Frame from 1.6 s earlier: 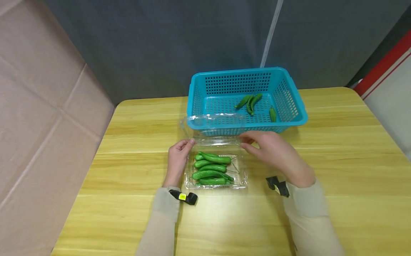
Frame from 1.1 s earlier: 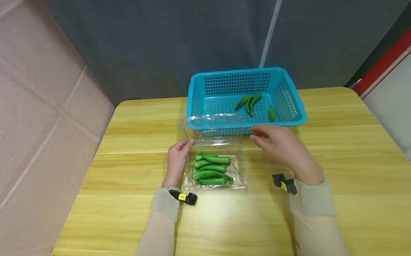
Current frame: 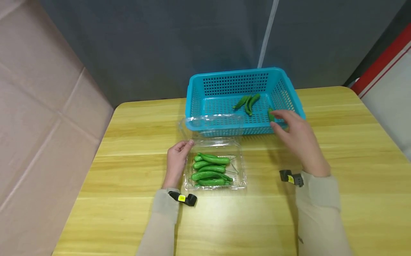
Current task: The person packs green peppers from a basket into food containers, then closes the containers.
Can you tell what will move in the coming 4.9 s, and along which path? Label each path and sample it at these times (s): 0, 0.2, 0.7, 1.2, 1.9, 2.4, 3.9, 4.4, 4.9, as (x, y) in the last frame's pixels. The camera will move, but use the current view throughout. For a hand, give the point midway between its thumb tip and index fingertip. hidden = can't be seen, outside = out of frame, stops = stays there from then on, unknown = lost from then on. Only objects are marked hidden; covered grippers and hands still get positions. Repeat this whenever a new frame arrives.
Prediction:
green pepper: (271, 115) (271, 115) (271, 115) (271, 115) (271, 115) hidden (264, 116) stops

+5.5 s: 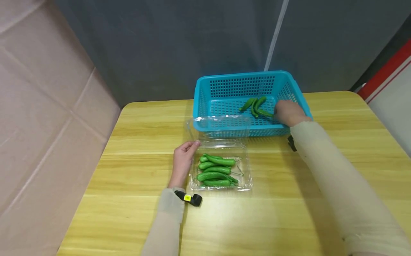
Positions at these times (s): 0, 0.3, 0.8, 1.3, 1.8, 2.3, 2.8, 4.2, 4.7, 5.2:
green pepper: (266, 114) (269, 109) (268, 107) (266, 108) (266, 110) (265, 111) (266, 112) (245, 130) (232, 142) (222, 154)
right hand: (277, 116) (280, 111) (280, 109) (275, 112) (274, 114) (271, 117) (273, 118) (251, 134) (237, 144) (229, 156)

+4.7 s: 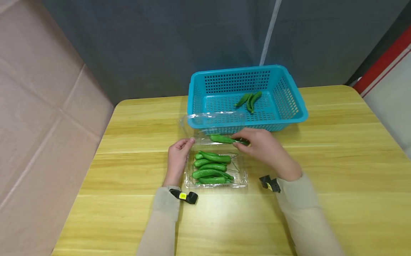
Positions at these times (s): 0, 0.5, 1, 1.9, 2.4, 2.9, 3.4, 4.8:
green pepper: (227, 140) (218, 152) (213, 158) stops
right hand: (233, 142) (225, 154) (220, 160) stops

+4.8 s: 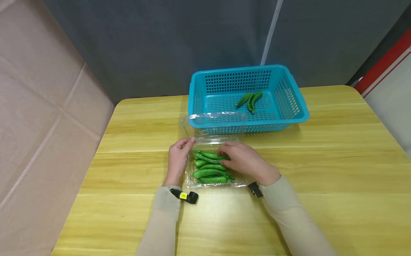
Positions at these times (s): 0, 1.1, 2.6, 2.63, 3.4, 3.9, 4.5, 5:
right hand: (219, 161) (233, 145) (266, 120) (266, 120) (261, 122) (256, 122) (256, 112) (253, 111)

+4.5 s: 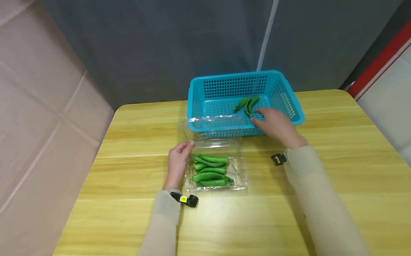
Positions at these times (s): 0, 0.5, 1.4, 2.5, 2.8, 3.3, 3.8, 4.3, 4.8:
pair of green peppers: (244, 106) (244, 106) (244, 106) (241, 107) (241, 107) (241, 109) (241, 109) (250, 102) (255, 86)
right hand: (253, 116) (250, 115) (247, 119) (251, 122) (247, 120) (247, 121) (252, 116) (260, 106) (266, 88)

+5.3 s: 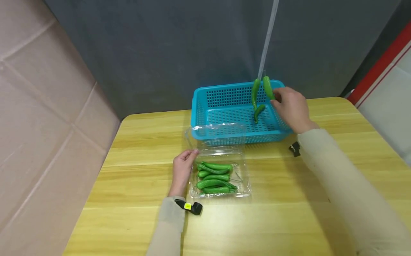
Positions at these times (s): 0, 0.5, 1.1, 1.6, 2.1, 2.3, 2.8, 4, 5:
pair of green peppers: (261, 90) (264, 94) (268, 97) (269, 106) (270, 110) (272, 112) (267, 115) (232, 150) (214, 171)
right hand: (273, 96) (274, 102) (275, 106) (274, 114) (274, 120) (275, 121) (272, 125) (245, 154) (226, 171)

